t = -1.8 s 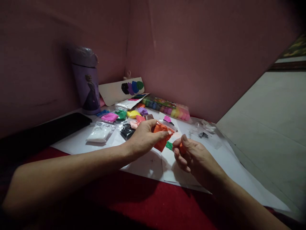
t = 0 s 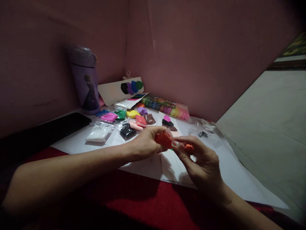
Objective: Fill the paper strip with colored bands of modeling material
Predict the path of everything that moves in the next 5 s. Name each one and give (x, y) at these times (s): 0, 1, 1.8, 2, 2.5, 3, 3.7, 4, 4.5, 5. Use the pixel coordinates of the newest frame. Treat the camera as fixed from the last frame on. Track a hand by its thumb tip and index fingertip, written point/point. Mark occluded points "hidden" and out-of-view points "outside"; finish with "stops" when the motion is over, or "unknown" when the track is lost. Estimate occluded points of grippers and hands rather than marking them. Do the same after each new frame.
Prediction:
small plastic bag of orange clay: (164, 140) (165, 142) (165, 143) (165, 143) (165, 141) (166, 136) (168, 138) (169, 138) (168, 144) (173, 149)
left hand: (171, 151)/(173, 143) (170, 152)/(172, 148) (171, 152)/(172, 151) (171, 152)/(171, 152) (171, 149)/(173, 148) (171, 141)/(175, 141) (166, 137)/(175, 136) (167, 137)/(175, 136) (169, 148)/(181, 140) (174, 148)/(184, 143)
right hand: (174, 150)/(173, 141) (175, 153)/(168, 149) (175, 153)/(171, 152) (175, 153)/(171, 154) (175, 151)/(174, 150) (178, 143)/(181, 153) (176, 140)/(176, 150) (175, 145)/(179, 151) (179, 144)/(184, 151) (179, 144)/(181, 151)

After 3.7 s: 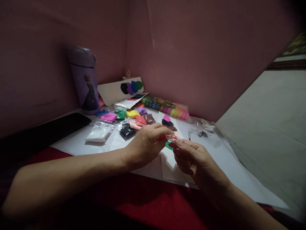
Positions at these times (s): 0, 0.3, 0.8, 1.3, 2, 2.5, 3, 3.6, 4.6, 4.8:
small plastic bag of orange clay: (168, 138) (169, 138) (168, 144) (173, 149) (168, 155) (168, 155) (174, 146) (175, 145) (172, 152) (171, 153)
left hand: (166, 137)/(175, 136) (167, 137)/(175, 136) (169, 148)/(180, 140) (174, 148)/(184, 143) (167, 145)/(169, 149) (169, 147)/(167, 150) (170, 139)/(165, 149) (176, 145)/(178, 141) (167, 145)/(171, 145) (167, 145)/(172, 152)
right hand: (175, 140)/(176, 150) (175, 145)/(179, 151) (179, 144)/(184, 151) (179, 144)/(181, 151) (169, 147)/(170, 158) (169, 147)/(173, 160) (178, 143)/(180, 154) (178, 140)/(179, 151) (171, 144)/(175, 157) (171, 146)/(174, 157)

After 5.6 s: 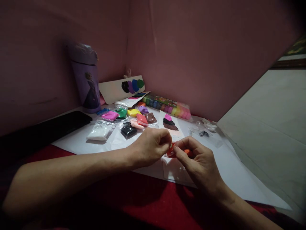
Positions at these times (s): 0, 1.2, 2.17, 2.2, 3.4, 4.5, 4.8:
left hand: (167, 145)/(170, 148) (172, 144)/(169, 149) (170, 145)/(171, 151) (170, 146)/(171, 152) (173, 144)/(168, 149) (172, 142)/(168, 150) (172, 141)/(167, 149)
right hand: (174, 148)/(176, 154) (172, 148)/(172, 152) (173, 148)/(174, 154) (173, 148)/(174, 154) (174, 148)/(174, 157) (175, 142)/(178, 153) (176, 141)/(177, 154)

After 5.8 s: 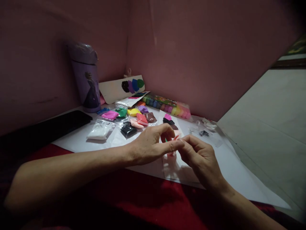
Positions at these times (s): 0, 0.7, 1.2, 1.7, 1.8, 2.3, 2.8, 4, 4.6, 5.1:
small plastic bag of orange clay: (172, 148) (173, 152) (171, 152) (170, 154) (170, 154) (168, 155) (167, 160) (166, 164) stops
small lump of orange clay: hidden hidden (192, 145) (190, 146) (190, 146) (189, 148) (187, 151) (184, 154) (184, 154) hidden
left hand: (184, 144)/(175, 142) (174, 143)/(178, 144) (167, 142)/(176, 138) (167, 143)/(177, 138) (168, 143)/(177, 138) (173, 144)/(177, 142) (173, 151)/(174, 153) (170, 154)/(171, 158) stops
right hand: (177, 140)/(178, 151) (178, 140)/(178, 150) (176, 141)/(179, 140) (176, 141)/(177, 145) (176, 141)/(178, 146) (175, 144)/(176, 149) (173, 149)/(174, 154) (172, 154)/(169, 154) stops

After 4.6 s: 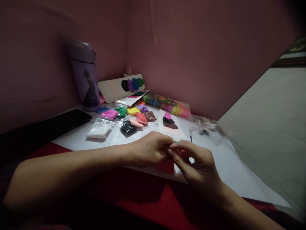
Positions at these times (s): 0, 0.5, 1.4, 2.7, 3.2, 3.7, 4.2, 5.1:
small plastic bag of orange clay: (165, 163) (165, 163) (165, 164) (164, 167) (164, 168) (163, 169) stops
left hand: (168, 153)/(170, 157) (167, 154)/(171, 157) (167, 153)/(170, 157) (167, 157)/(169, 160) (166, 158)/(167, 161) (166, 162)/(166, 162) (165, 162)/(165, 161) (164, 160)/(165, 161)
right hand: (172, 152)/(169, 152) (171, 152)/(169, 154) (172, 152)/(168, 154) (171, 155)/(168, 157) (170, 154)/(167, 159) (171, 155)/(168, 162) (170, 156)/(173, 167) (169, 157)/(174, 168)

